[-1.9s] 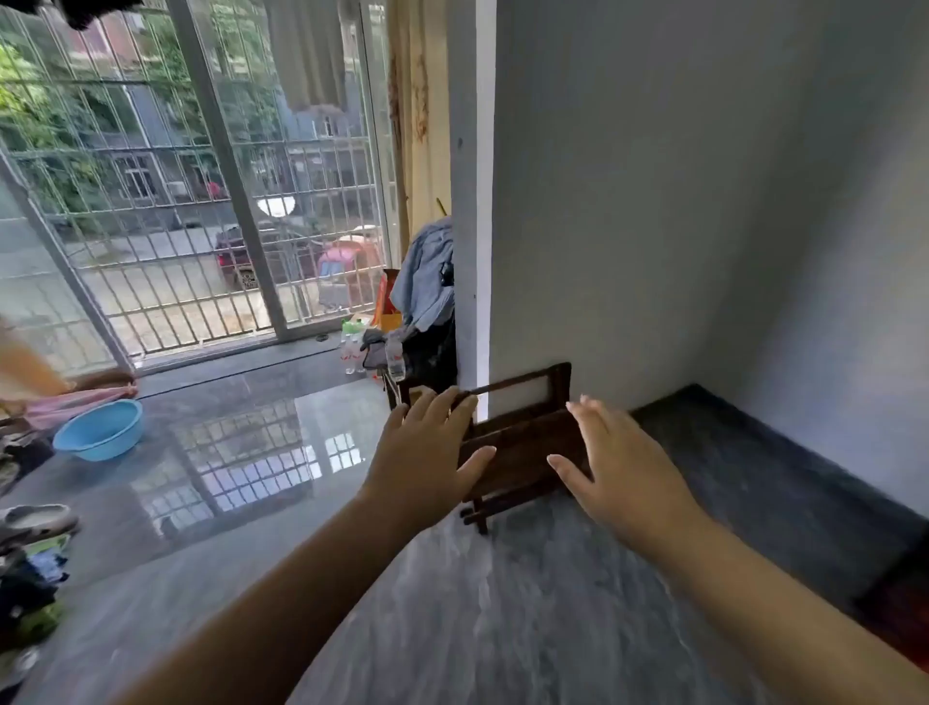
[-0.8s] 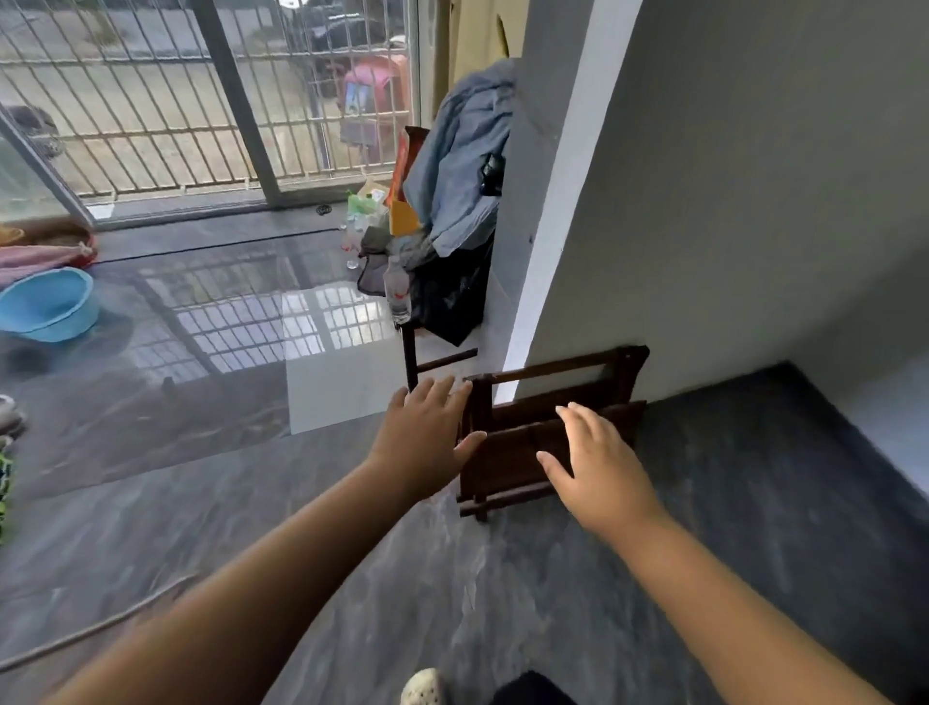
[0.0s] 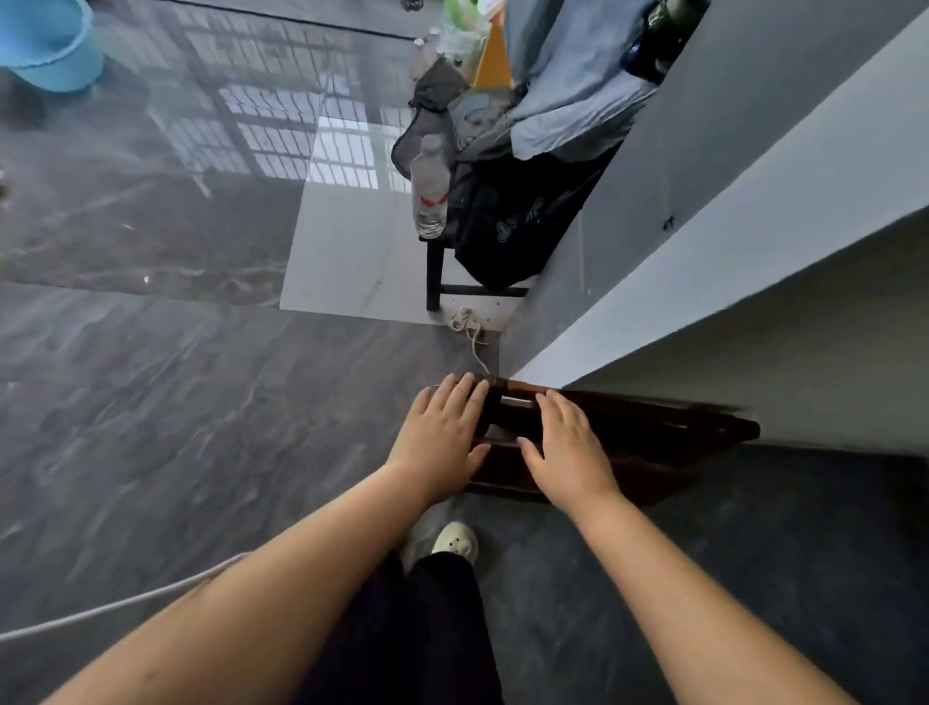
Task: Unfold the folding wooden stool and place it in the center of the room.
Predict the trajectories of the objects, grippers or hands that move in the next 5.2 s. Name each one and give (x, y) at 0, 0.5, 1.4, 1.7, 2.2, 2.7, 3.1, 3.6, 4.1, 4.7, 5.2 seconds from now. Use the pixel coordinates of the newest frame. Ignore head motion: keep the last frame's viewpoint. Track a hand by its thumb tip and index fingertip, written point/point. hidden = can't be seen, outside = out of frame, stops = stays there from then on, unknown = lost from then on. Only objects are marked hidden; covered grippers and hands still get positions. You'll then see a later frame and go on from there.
folding wooden stool: (610, 439) (610, 439) (601, 494) (602, 508) (588, 532) (440, 632) outside outside outside outside outside
left hand: (492, 432)/(484, 368) (485, 403)/(491, 358) (448, 494)/(472, 461) (430, 530)/(463, 492) (435, 562)/(461, 531) outside outside outside outside outside outside
right hand: (520, 432)/(541, 386) (515, 404)/(530, 367) (576, 486)/(583, 492) (590, 507)/(567, 493) (576, 566)/(561, 557) outside outside outside outside outside outside

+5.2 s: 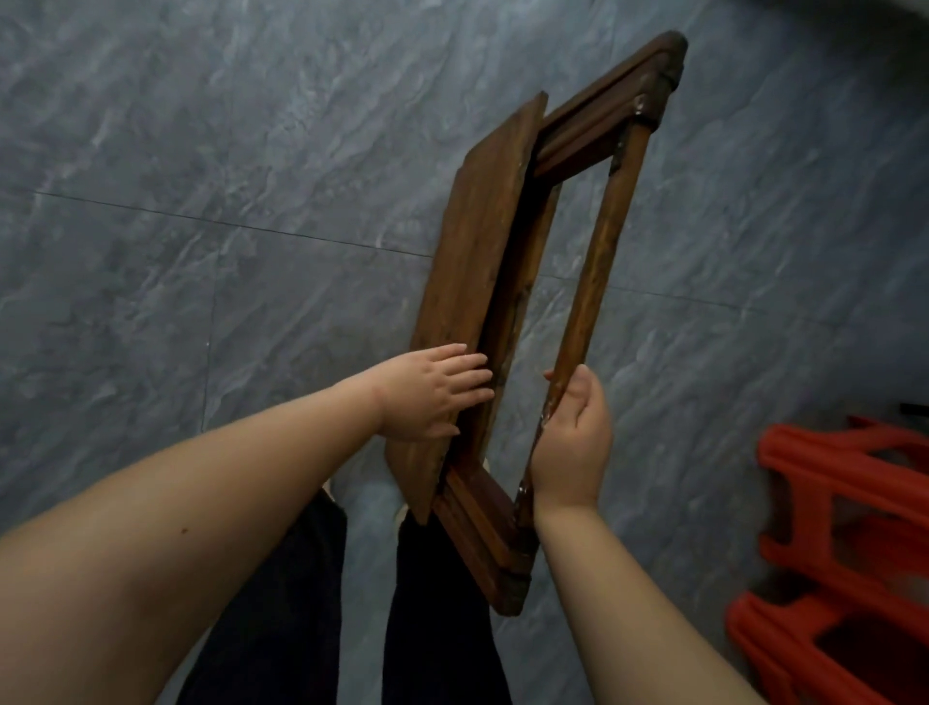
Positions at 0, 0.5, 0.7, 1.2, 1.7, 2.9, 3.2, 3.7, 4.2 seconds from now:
folding wooden stool: (520, 298) (519, 299) (499, 302) (314, 253) (115, 241) (204, 263) (208, 266) (203, 273) (191, 273)
left hand: (465, 426)/(496, 385) (454, 384)/(486, 377) (448, 376)/(474, 377) (298, 387)/(313, 354) (198, 333)/(117, 324) (245, 349)/(176, 335) (249, 361)/(179, 349) (242, 357)/(174, 350) (227, 344)/(149, 347)
right hand: (586, 371)/(546, 386) (589, 371)/(549, 375) (573, 365)/(533, 376) (478, 337)/(450, 367) (393, 312)/(371, 338) (450, 393)/(428, 388) (450, 396)/(428, 382) (459, 360)/(432, 336) (458, 365)/(440, 352)

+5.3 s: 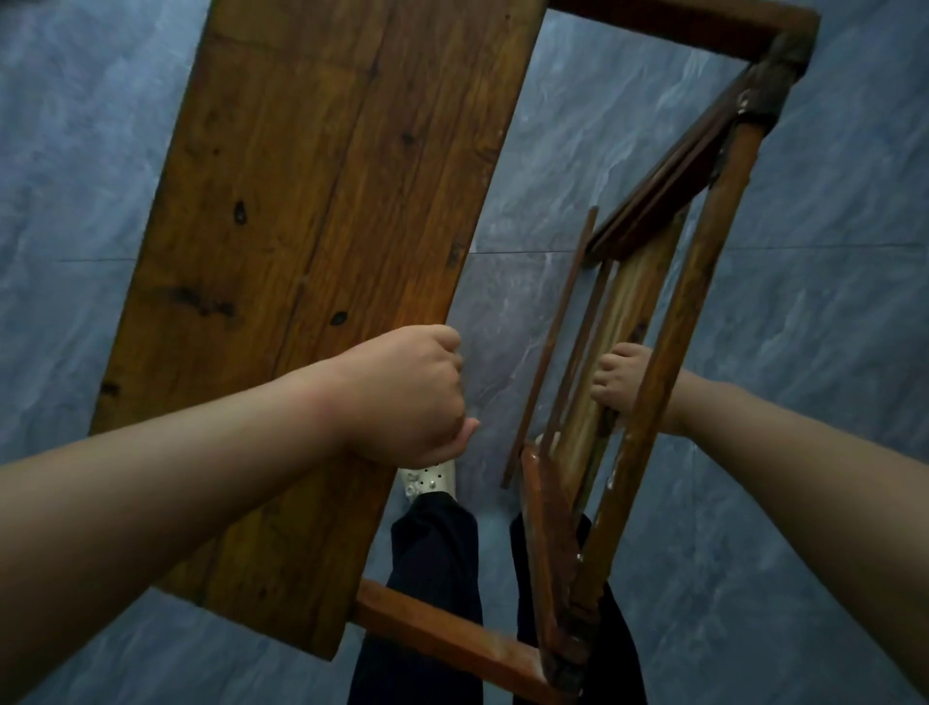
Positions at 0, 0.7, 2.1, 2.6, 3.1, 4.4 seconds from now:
folding wooden stool: (443, 313) (509, 325) (622, 419) (644, 378) (658, 342) (598, 312)
left hand: (479, 411)/(403, 406) (519, 440)/(443, 429) (582, 517)/(498, 491) (633, 479)/(559, 472) (680, 432)/(610, 439) (623, 388)/(562, 403)
right hand: (611, 407)/(609, 404) (753, 490)/(735, 445) (724, 493)/(778, 519) (713, 443)/(749, 456) (703, 399)/(729, 404) (627, 344)/(654, 346)

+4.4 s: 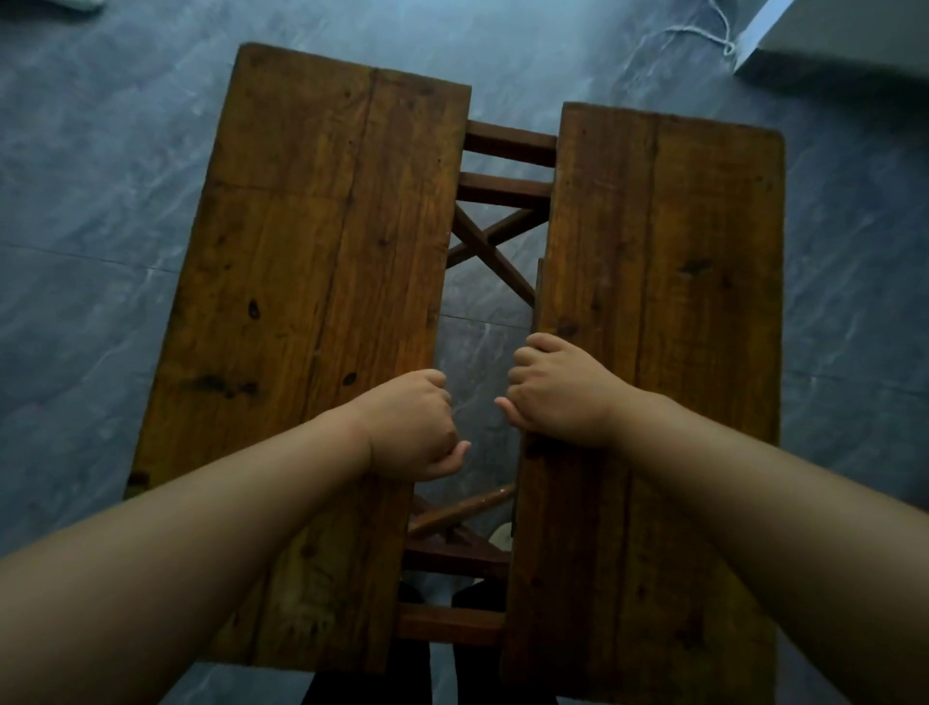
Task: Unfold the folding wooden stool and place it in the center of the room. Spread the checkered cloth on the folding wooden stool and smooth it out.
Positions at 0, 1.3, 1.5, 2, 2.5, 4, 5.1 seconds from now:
left hand: (479, 441)/(430, 449) (418, 459)/(422, 388) (384, 421)/(331, 349) (360, 400)/(259, 348) (350, 356)/(266, 300) unknown
right hand: (489, 402)/(520, 410) (513, 451)/(497, 397) (550, 405)/(589, 343) (594, 404)/(666, 411) (589, 387)/(664, 368) unknown

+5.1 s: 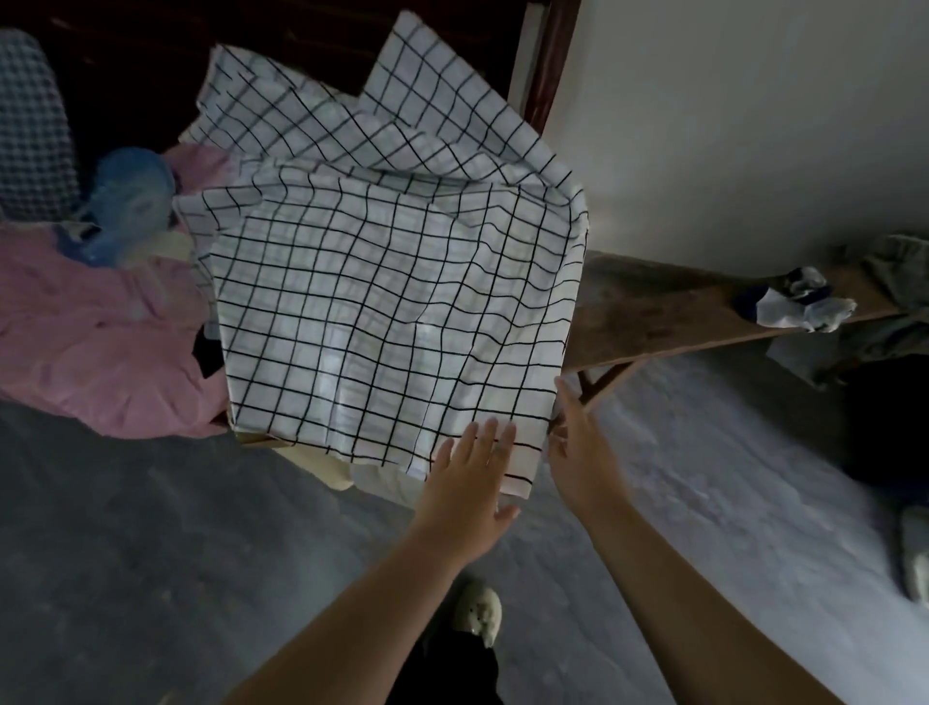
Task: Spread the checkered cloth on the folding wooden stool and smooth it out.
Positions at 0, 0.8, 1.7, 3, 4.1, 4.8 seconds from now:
white checkered cloth: (399, 269) (383, 253) (162, 265) (219, 318) outside outside
left hand: (522, 498)/(508, 416) (424, 464)/(446, 396) outside outside unknown
right hand: (548, 434)/(554, 376) (517, 375)/(506, 350) (145, 341)/(112, 320) (316, 460)/(326, 404) outside unknown

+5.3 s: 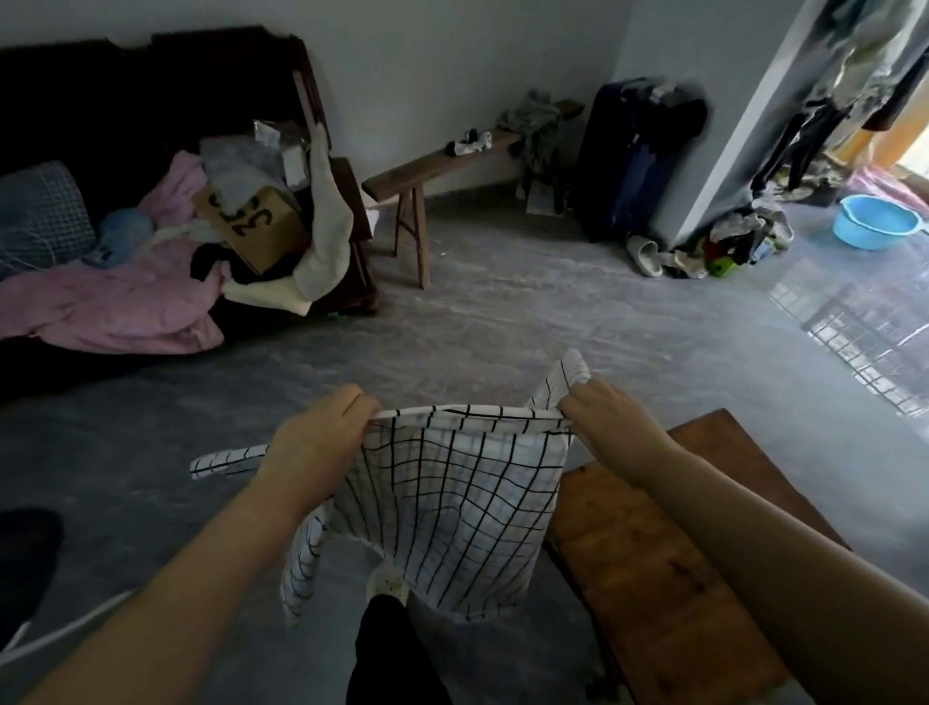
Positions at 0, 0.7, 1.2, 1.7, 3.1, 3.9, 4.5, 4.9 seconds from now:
white checkered cloth: (450, 494) (542, 545) (494, 425) (514, 311) (727, 479) (699, 578) (676, 578) (674, 577)
left hand: (354, 442)/(366, 427) (448, 455)/(449, 454) (396, 369)/(408, 349) (451, 328)/(466, 301) (729, 597)/(734, 571) outside outside outside
right hand: (587, 442)/(568, 422) (672, 468)/(649, 450) (599, 362)/(584, 344) (636, 295)/(615, 283) (858, 499)/(841, 485) (865, 624)/(831, 596) (821, 665)/(813, 635) (792, 652)/(755, 655)

